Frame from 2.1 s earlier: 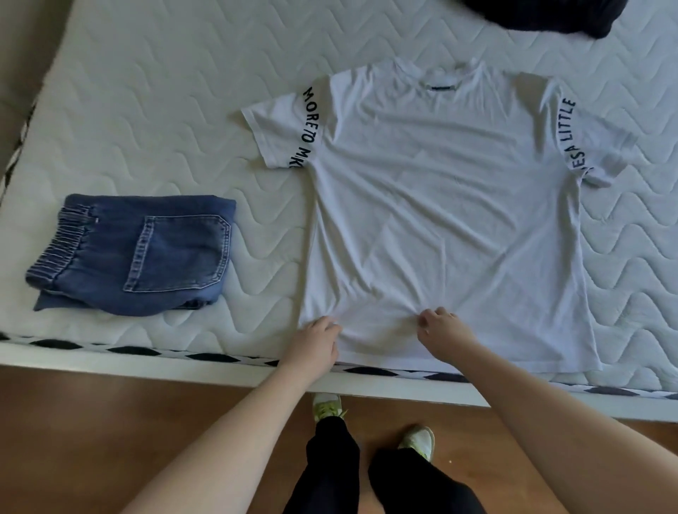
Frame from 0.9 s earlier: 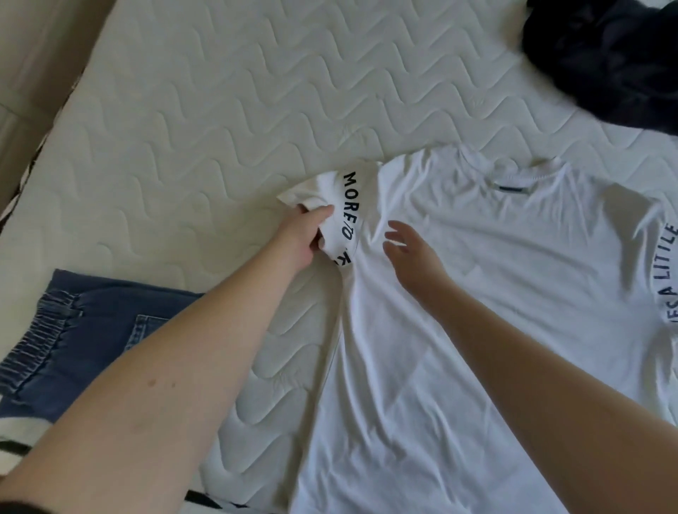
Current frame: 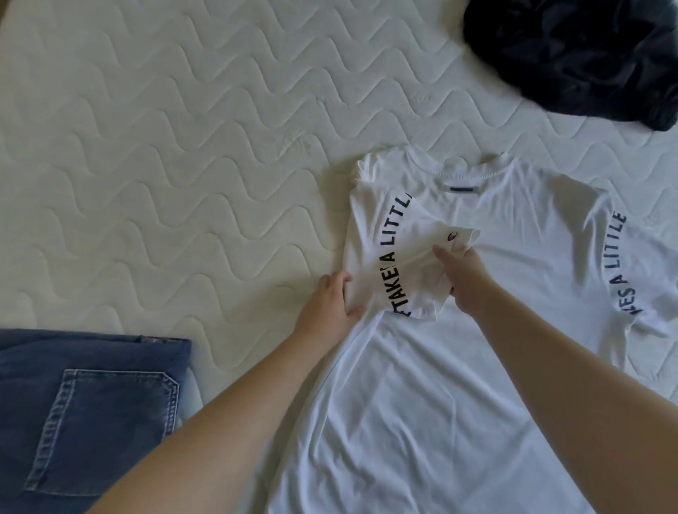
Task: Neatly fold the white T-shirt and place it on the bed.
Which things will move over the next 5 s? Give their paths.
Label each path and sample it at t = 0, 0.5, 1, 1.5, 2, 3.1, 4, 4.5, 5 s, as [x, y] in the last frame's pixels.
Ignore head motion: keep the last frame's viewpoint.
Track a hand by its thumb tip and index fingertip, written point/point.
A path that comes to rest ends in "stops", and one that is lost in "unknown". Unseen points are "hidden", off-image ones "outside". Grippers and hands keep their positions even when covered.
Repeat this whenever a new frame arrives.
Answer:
white T-shirt with black lettering: [466, 344] [468, 344] [474, 350] [497, 351] [499, 360] [492, 351] stops
left hand: [364, 305]/[348, 278] [359, 368]/[350, 355] [349, 476]/[340, 466] [413, 500]/outside outside outside [375, 500]/[359, 496] outside outside
right hand: [432, 247]/[434, 247] [464, 249]/[458, 247] [459, 299]/[452, 292] [437, 370]/[429, 367] [392, 392]/[381, 398] [431, 359]/[420, 368] [413, 485]/[429, 509] outside outside

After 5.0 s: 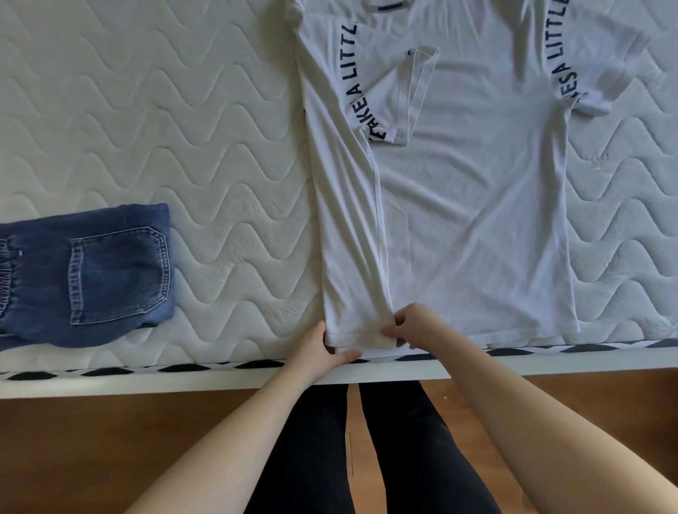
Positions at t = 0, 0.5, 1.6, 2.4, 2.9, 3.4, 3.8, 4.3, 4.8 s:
white T-shirt with black lettering: [443, 170] [441, 172] [436, 165] [441, 153] [441, 165] [441, 154] [442, 151] [444, 155] [445, 161]
left hand: [361, 346]/[341, 331] [333, 338]/[326, 349] [292, 34]/[302, 25] [311, 0]/[308, 3] [331, 34]/[321, 27] [312, 41]/[305, 20] [308, 30]/[320, 2] [333, 255]/[317, 245] [338, 325]/[333, 342]
right hand: [383, 330]/[389, 336] [381, 242]/[394, 257] [405, 99]/[415, 73] [422, 95]/[439, 65] [367, 154]/[377, 160] [361, 201]/[378, 208] [365, 221]/[380, 229] [375, 273]/[384, 282] [379, 337]/[386, 358]

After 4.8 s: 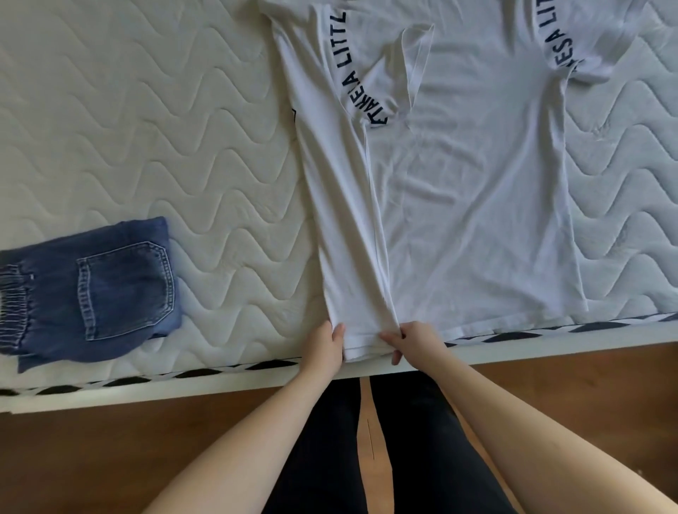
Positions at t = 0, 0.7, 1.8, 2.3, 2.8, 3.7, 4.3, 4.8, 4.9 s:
white T-shirt with black lettering: [436, 148] [436, 158] [458, 152] [470, 152] [460, 150] [413, 157] [402, 162] stops
left hand: [341, 322]/[338, 339] [331, 295]/[316, 314] [604, 60]/[605, 37] [616, 23]/[613, 15] outside [470, 55]/[450, 31] [391, 81]/[395, 58] [410, 33]/[397, 28] [416, 38]/[403, 37]
right hand: [383, 331]/[391, 351] [404, 284]/[423, 303] [541, 185]/[557, 174] [543, 189]/[544, 196] [534, 231]/[534, 226] [462, 296]/[472, 285] [454, 342]/[458, 322] [447, 348]/[455, 323] [444, 300]/[455, 291]

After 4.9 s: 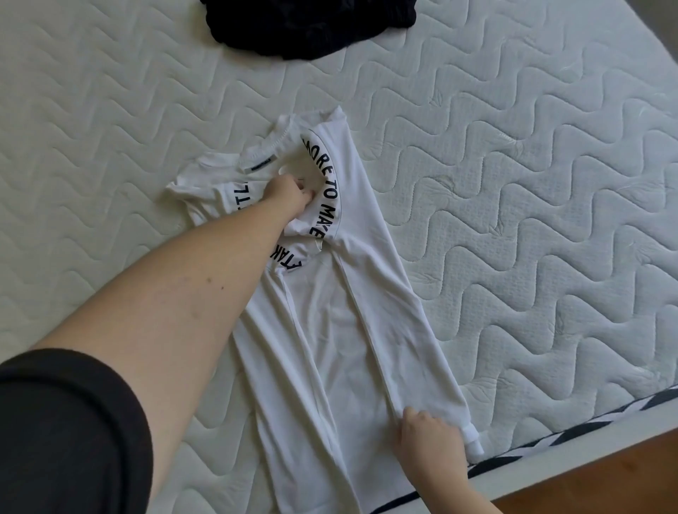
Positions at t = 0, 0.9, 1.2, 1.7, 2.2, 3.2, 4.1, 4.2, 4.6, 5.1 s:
white T-shirt with black lettering: [321, 295] [316, 286] [317, 287] [313, 287] [305, 288] [309, 291] [316, 292] [317, 289] [316, 291] [316, 306]
left hand: [310, 189]/[302, 188] [265, 190]/[264, 185] [291, 198]/[293, 179] [244, 185]/[246, 185] [235, 177]/[238, 181] [243, 186]/[239, 192] [305, 277]/[299, 248] [311, 300]/[304, 267] [353, 442]/[346, 399] [353, 502]/[346, 445]
right hand: [400, 437]/[405, 427] [284, 207]/[288, 183] [288, 210]/[303, 199] [293, 237]/[301, 222] [299, 250]/[300, 250] [304, 241]/[308, 220] [345, 321]/[336, 287] [362, 352]/[351, 315] [399, 464]/[380, 422] [426, 457]/[422, 452]

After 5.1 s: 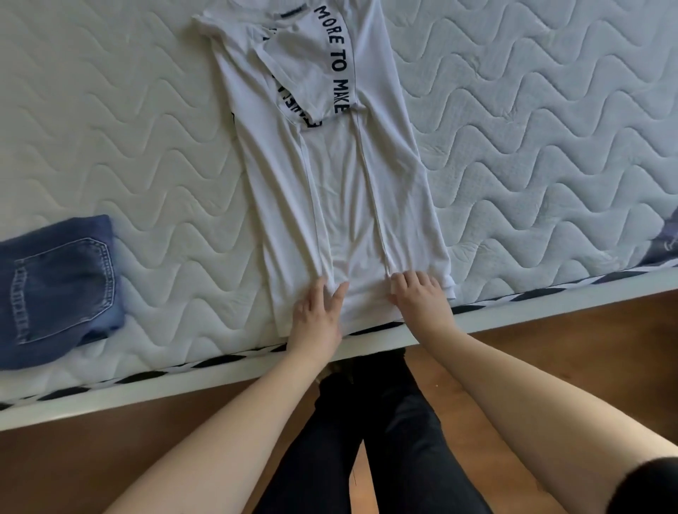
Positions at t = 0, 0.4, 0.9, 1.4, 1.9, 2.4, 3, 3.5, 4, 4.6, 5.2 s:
white T-shirt with black lettering: [331, 154] [332, 156] [347, 159] [348, 161] [349, 162] [350, 162] [341, 159] [334, 157] [325, 158] stops
left hand: [338, 325]/[339, 280] [396, 305]/[396, 285] [406, 300]/[406, 296] [416, 299]/[414, 300] [418, 305]/[422, 298] [420, 297]/[427, 292] [401, 309]/[407, 294] [319, 349]/[295, 318] [309, 347]/[291, 322] [276, 344]/[273, 313] [285, 348]/[287, 329]
right hand: [405, 299]/[403, 293] [449, 302]/[442, 280] [461, 289]/[466, 291] [434, 297]/[444, 263] [439, 296]/[446, 264] [452, 301]/[455, 265] [457, 315]/[456, 277] [342, 303]/[343, 290] [329, 295]/[329, 302] [329, 303]/[339, 304] [323, 269]/[329, 279]

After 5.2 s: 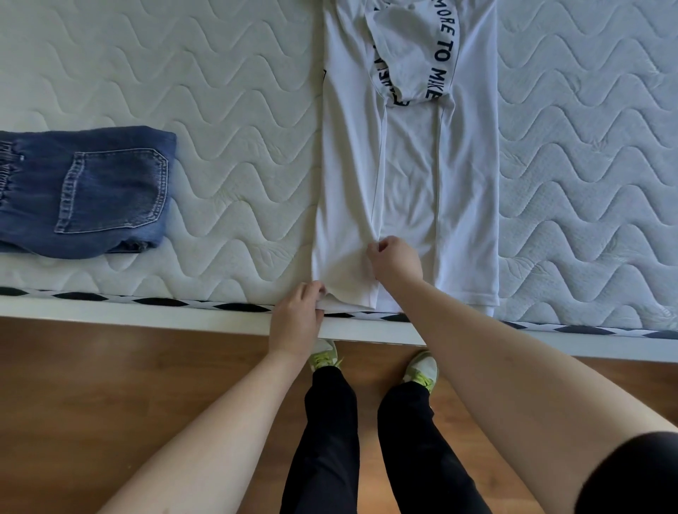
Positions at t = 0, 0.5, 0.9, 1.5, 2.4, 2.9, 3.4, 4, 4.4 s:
white T-shirt with black lettering: [411, 132] [410, 131] [411, 131] [410, 130] [414, 133] [416, 136] [416, 133] [415, 142] [418, 146]
left hand: [314, 312]/[322, 293] [329, 311]/[320, 293] [349, 301]/[331, 288] [326, 310]/[332, 302] [339, 314]/[349, 289] [334, 310]/[352, 284] [340, 283]/[346, 273] [325, 309]/[338, 289] [318, 311]/[335, 299]
right hand: [374, 244]/[375, 256] [387, 243]/[386, 249] [370, 254]/[369, 264] [397, 262]/[395, 259] [449, 323]/[440, 290] [466, 311]/[450, 293] [478, 300]/[465, 287] [474, 326]/[468, 290] [502, 325]/[483, 317]

